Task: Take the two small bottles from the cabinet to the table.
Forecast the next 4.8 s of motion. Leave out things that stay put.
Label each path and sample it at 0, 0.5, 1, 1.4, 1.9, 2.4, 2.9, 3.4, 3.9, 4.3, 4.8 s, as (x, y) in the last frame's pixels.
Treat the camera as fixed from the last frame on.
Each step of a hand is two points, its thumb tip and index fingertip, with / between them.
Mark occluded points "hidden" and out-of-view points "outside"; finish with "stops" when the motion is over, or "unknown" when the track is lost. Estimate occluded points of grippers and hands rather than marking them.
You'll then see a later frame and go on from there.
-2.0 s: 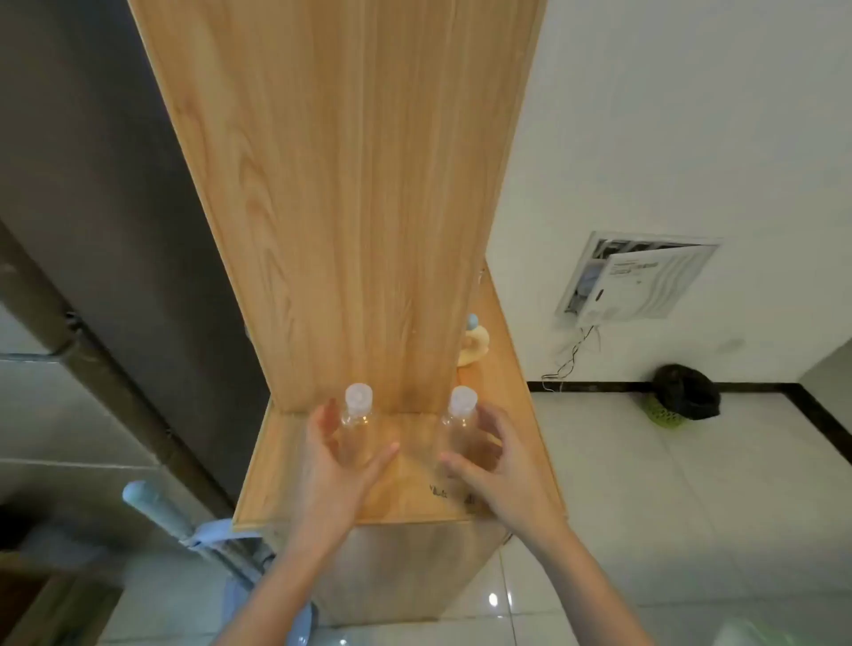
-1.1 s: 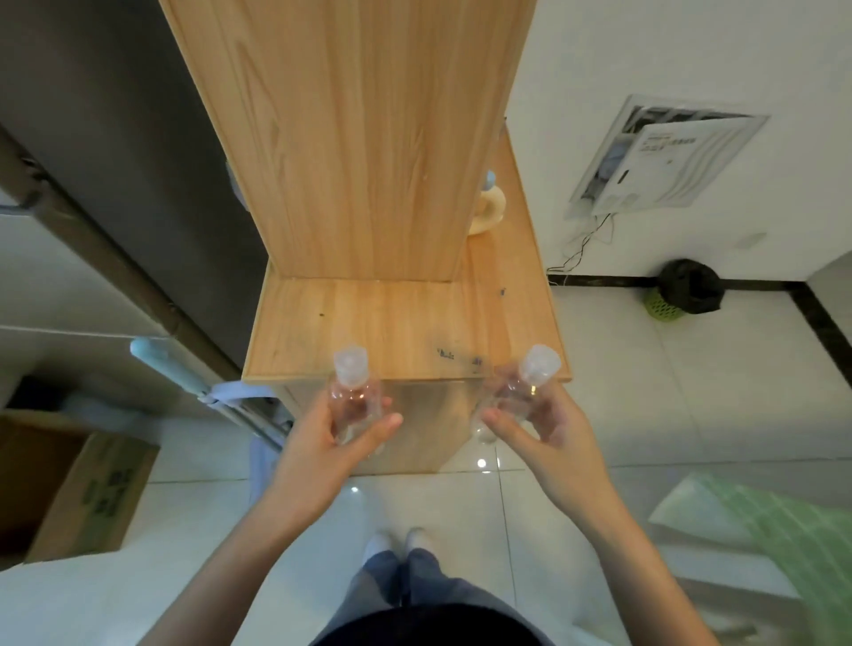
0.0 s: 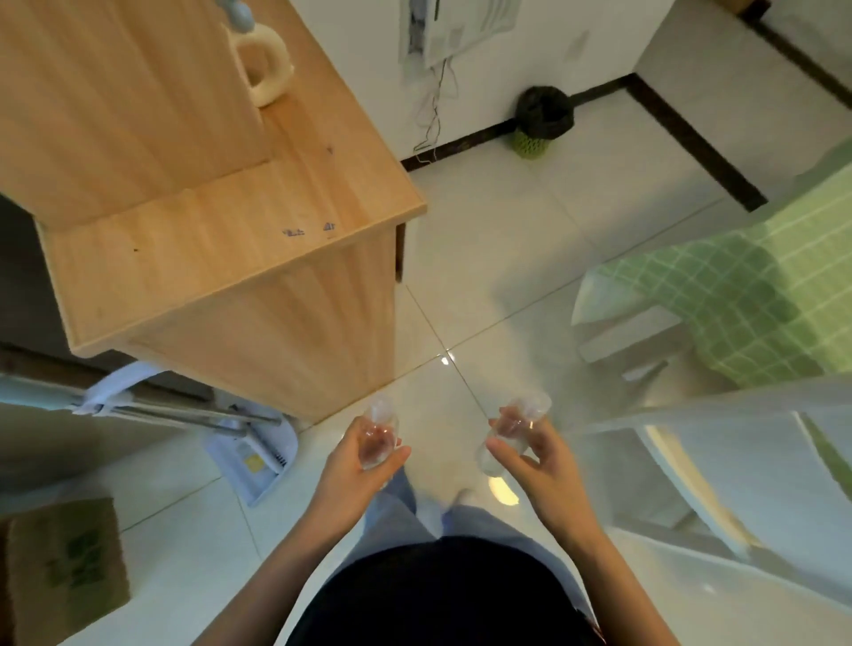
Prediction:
small clear plastic bottle: (378, 437) (554, 559) outside outside outside outside outside outside outside outside outside
small clear plastic bottle: (510, 432) (718, 629) outside outside outside outside outside outside outside outside outside
small translucent bottle cap: (382, 408) (575, 536) outside outside outside outside outside outside outside outside outside
small translucent bottle cap: (535, 404) (768, 619) outside outside outside outside outside outside outside outside outside
left hand: (407, 449)/(393, 435) (573, 580)/(572, 557) outside outside outside outside outside outside outside outside outside
right hand: (486, 440)/(494, 413) (693, 630)/(701, 597) outside outside outside outside outside outside outside outside outside

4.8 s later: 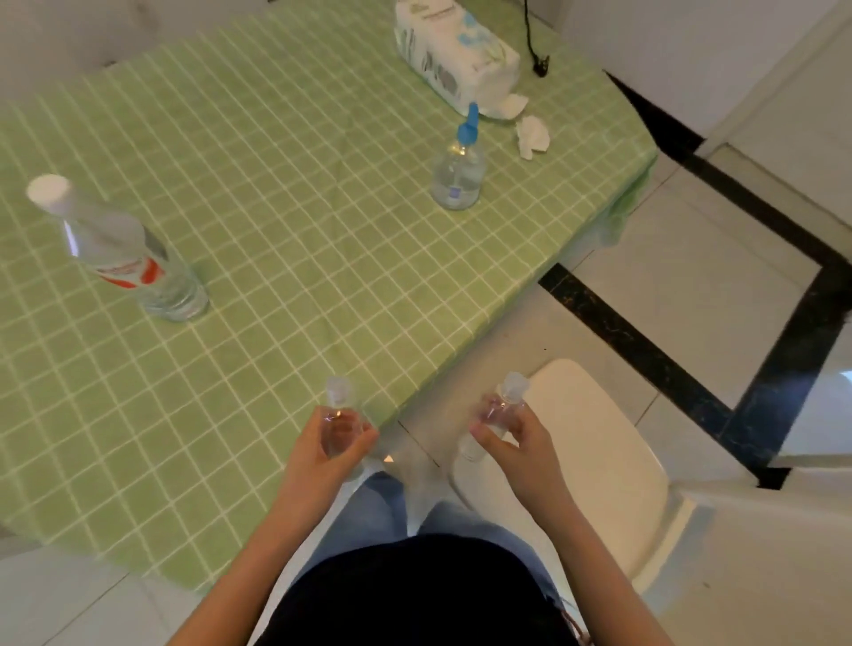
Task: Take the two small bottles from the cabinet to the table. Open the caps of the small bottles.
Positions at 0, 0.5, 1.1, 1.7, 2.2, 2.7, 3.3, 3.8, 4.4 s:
small clear plastic bottle: (342, 428) (284, 369) (382, 294) (405, 239) (399, 212) (372, 229) stops
small clear plastic bottle: (493, 416) (429, 330) (448, 228) (452, 204) (428, 207) (424, 218) (422, 221) (416, 228) (410, 236)
small translucent bottle cap: (338, 390) (273, 336) (366, 271) (390, 220) (381, 192) (354, 205) stops
small translucent bottle cap: (514, 386) (438, 302) (443, 206) (445, 184) (422, 180) (414, 186) (414, 190) (410, 204) (423, 209)
left hand: (373, 432)/(360, 422) (328, 384)/(313, 377) (401, 311)/(386, 306) (410, 257)/(392, 256) (378, 214)/(361, 211) (359, 219)/(338, 217) (379, 238)/(306, 225) (434, 248)/(426, 220) (425, 244)/(410, 241)
right hand: (469, 426)/(482, 422) (406, 350)/(411, 333) (437, 251)/(434, 232) (442, 222)/(431, 204) (423, 225)/(411, 208) (414, 235)/(406, 215) (413, 239)/(405, 219) (410, 257)/(407, 239) (413, 216)/(422, 215)

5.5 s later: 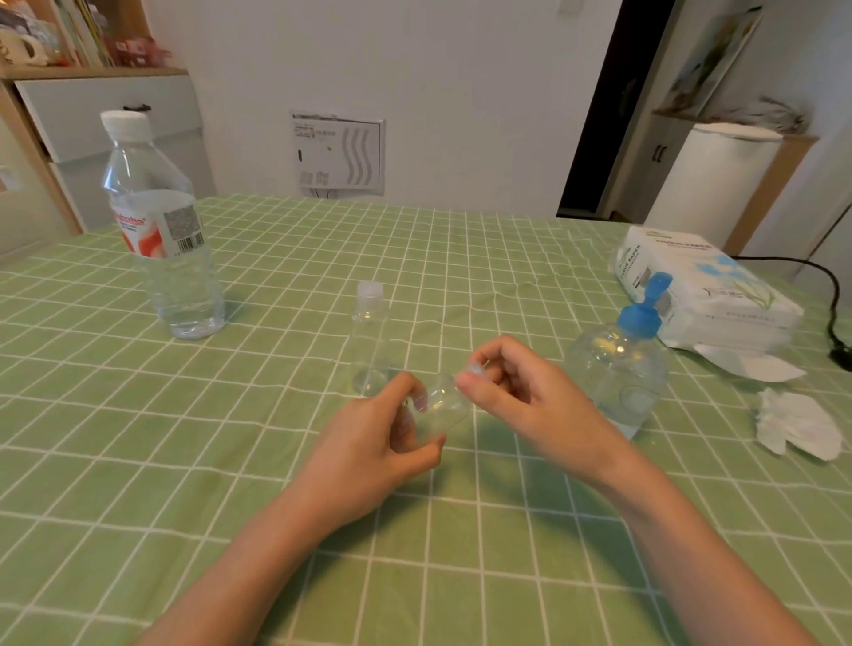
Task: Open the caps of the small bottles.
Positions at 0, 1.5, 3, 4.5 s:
small clear plastic bottle: (370, 341) (370, 341) (370, 341) (395, 457)
small clear plastic bottle: (439, 406) (455, 338) (445, 339) (445, 339)
small translucent bottle cap: (370, 290) (370, 290) (370, 290) (439, 425)
left hand: (448, 441)/(430, 418) (471, 362)/(452, 328) (394, 364)/(338, 339) (421, 488)/(401, 471)
right hand: (452, 379)/(460, 381) (483, 375)/(494, 366) (459, 415)/(467, 382) (417, 447)/(423, 416)

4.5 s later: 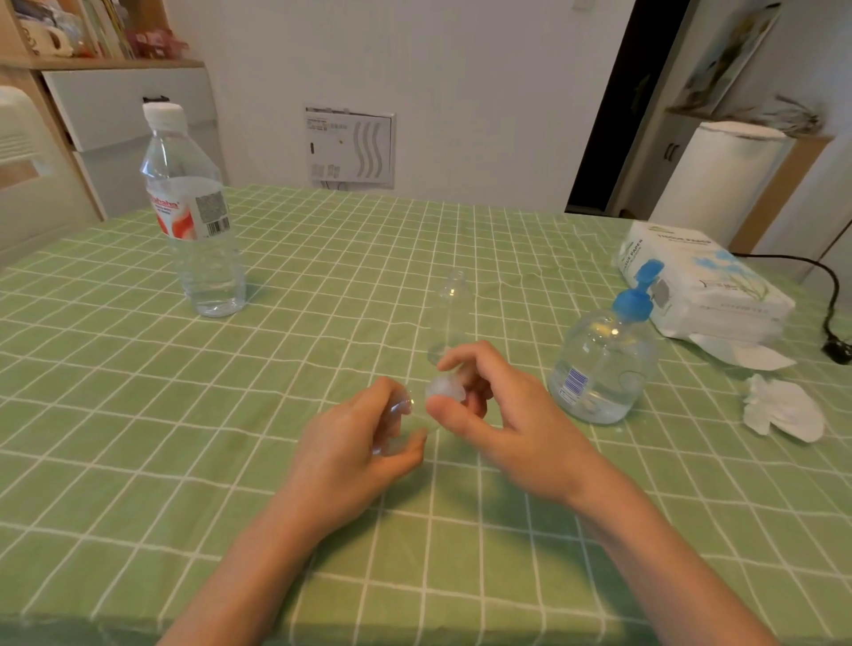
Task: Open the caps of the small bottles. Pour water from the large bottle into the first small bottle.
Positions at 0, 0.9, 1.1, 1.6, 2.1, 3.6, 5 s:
small clear plastic bottle: (405, 420) (413, 423) (411, 423) (415, 423) (405, 408) (606, 326) (608, 323)
left hand: (428, 447)/(410, 431) (427, 447)/(410, 424) (424, 446)/(409, 423) (428, 448)/(411, 426) (416, 432)/(398, 414) (636, 341)/(607, 324) (642, 331)/(632, 312)
right hand: (426, 404)/(431, 381) (432, 411)/(437, 392) (425, 413)/(428, 389) (440, 411)/(426, 394) (435, 404)/(448, 383) (664, 229)/(645, 233) (581, 257)/(574, 284)

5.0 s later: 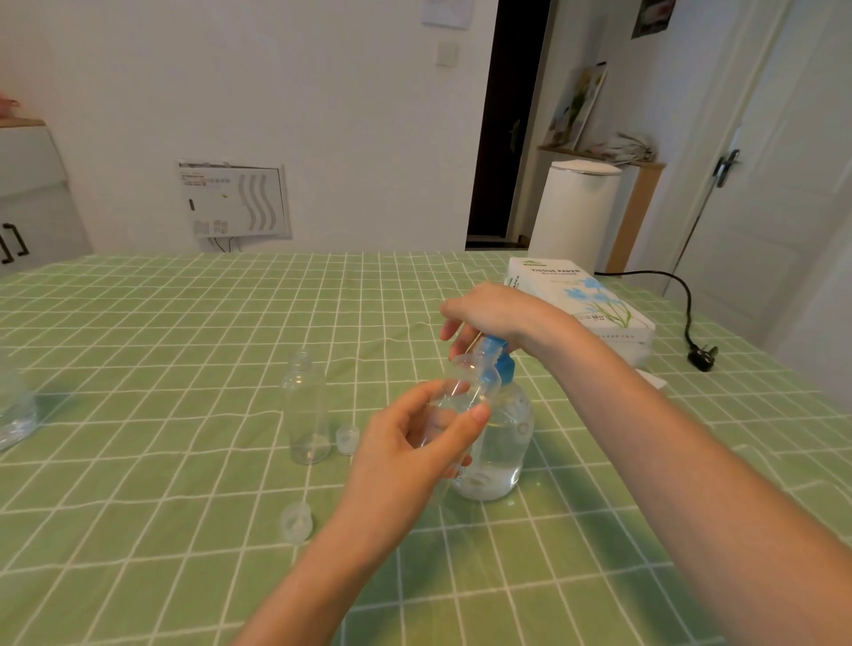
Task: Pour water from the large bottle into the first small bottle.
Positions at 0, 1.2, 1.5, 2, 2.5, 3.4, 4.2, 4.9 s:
right hand: (444, 314)/(441, 344) (435, 294)/(437, 343) (437, 302)/(437, 346) (439, 303)/(439, 342) (435, 309)/(436, 347) (442, 324)/(437, 343) stops

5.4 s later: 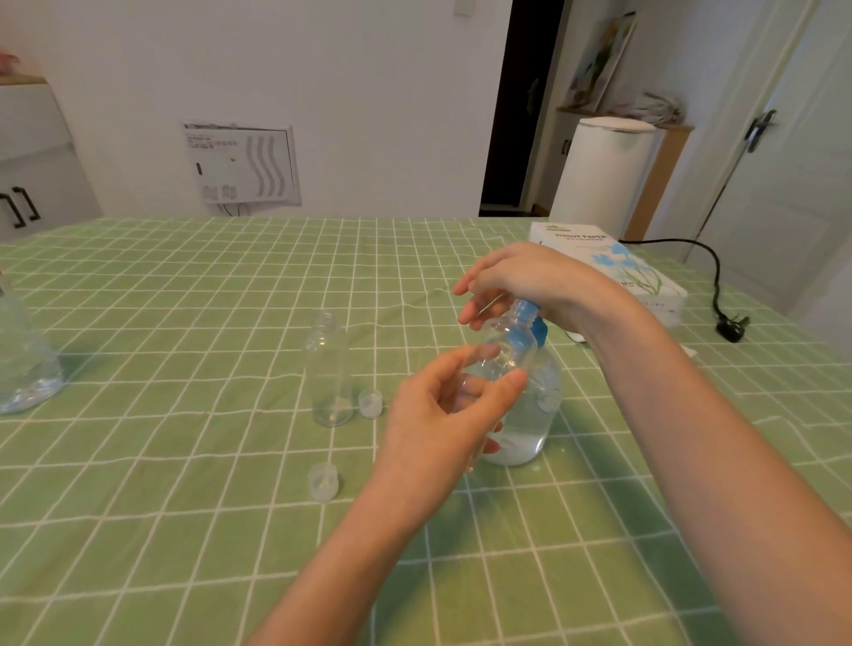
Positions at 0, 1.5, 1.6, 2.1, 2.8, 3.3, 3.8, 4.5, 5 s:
right hand: (475, 291)/(453, 298) (470, 291)/(459, 292) (472, 291)/(457, 293) (468, 277)/(466, 277) (469, 266)/(460, 306) (470, 308)/(459, 318) (472, 295)/(460, 299) (478, 306)/(459, 298) (479, 292)/(461, 291)

